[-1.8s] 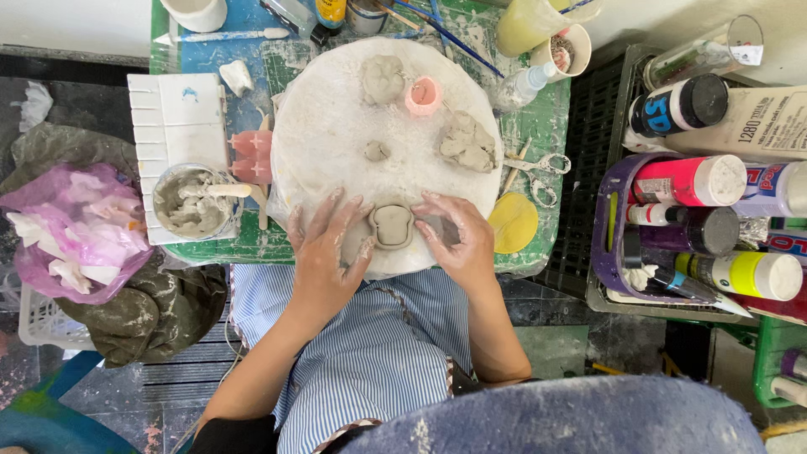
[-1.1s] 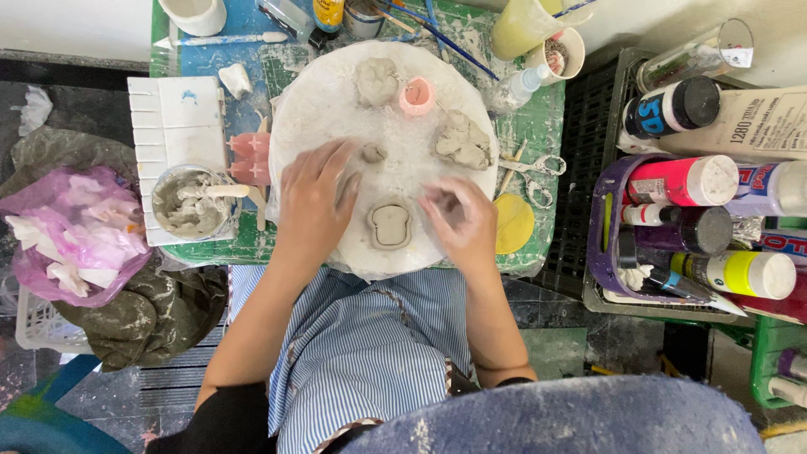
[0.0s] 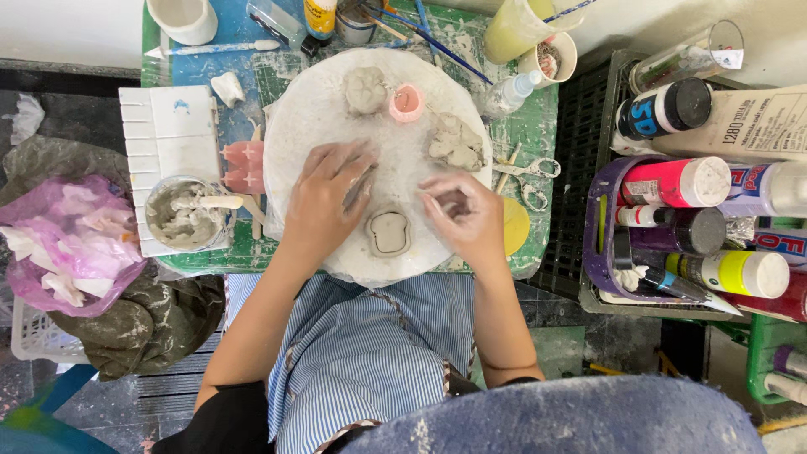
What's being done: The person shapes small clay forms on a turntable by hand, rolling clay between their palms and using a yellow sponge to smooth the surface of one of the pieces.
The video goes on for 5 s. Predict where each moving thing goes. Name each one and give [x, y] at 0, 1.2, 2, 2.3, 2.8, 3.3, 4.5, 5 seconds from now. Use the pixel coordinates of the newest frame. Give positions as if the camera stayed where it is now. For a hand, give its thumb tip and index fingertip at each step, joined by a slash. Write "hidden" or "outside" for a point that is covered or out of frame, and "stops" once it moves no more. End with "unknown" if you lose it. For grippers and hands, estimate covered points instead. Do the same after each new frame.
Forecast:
small toast-shaped clay dish: [390, 232] [397, 234] [396, 235] [395, 233] [393, 234] [389, 237] [385, 248] [383, 251]
left hand: [371, 190]/[375, 167] [397, 268]/[398, 206] [398, 263]/[390, 205] [401, 260]/[381, 210] [390, 263]/[367, 219] [386, 265]/[359, 218] [369, 259]/[366, 238] [380, 273]/[373, 230]
right hand: [427, 201]/[432, 193] [427, 227]/[418, 208] [413, 229]/[415, 208] [407, 232]/[410, 208] [416, 226]/[400, 209] [418, 231]/[405, 212] [405, 250]/[408, 238] [403, 263]/[402, 241]

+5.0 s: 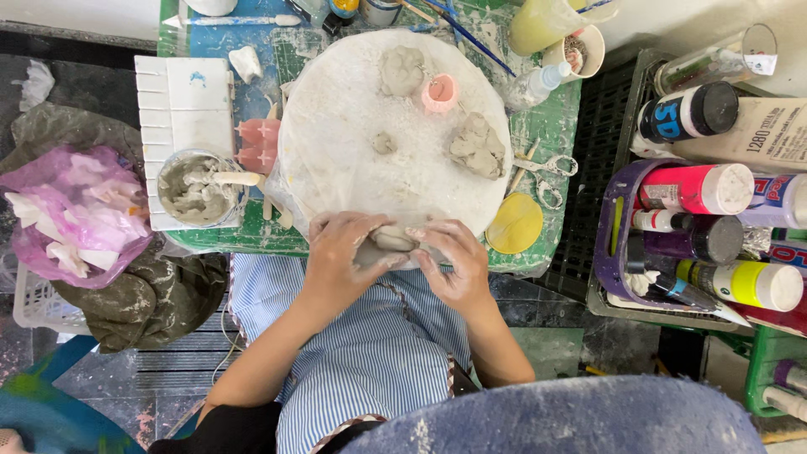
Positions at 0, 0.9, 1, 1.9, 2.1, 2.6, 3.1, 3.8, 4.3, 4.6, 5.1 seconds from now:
small toast-shaped clay dish: [396, 238] [389, 237] [390, 237] [403, 235] [403, 239] [404, 237] [413, 237] [404, 220] [396, 219] stops
left hand: [391, 261]/[387, 216] [382, 253]/[382, 222] [385, 253]/[384, 222] [394, 257]/[390, 209] [387, 257]/[367, 212] [392, 261]/[376, 222] [391, 255]/[390, 236] [401, 237]/[394, 195] [389, 257]/[369, 224] [388, 260]/[373, 233] [386, 256]/[377, 224]
right hand: [415, 252]/[416, 230] [397, 262]/[388, 221] [387, 262]/[383, 230] [416, 258]/[419, 225] [416, 256]/[418, 224] [423, 250]/[420, 220] [428, 261]/[436, 223] [440, 237]/[440, 210] [415, 248]/[421, 223] stops

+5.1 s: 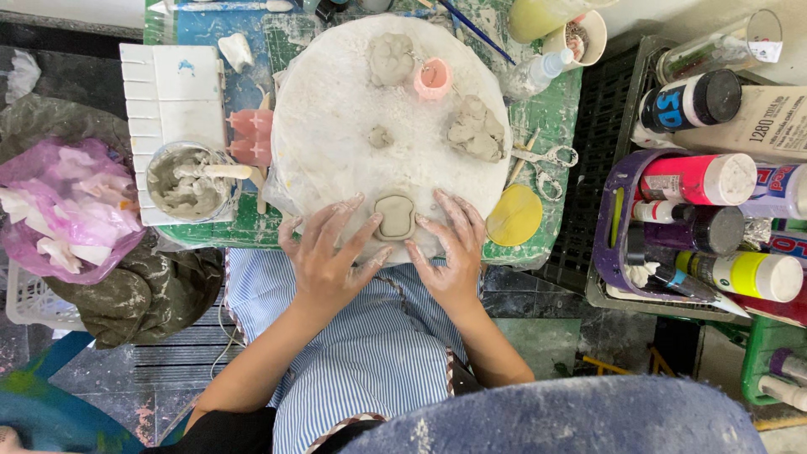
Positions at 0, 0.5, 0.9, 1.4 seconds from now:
left hand: [384, 252]/[375, 219] [362, 245]/[351, 231] [379, 253]/[365, 231] [375, 246]/[361, 222]

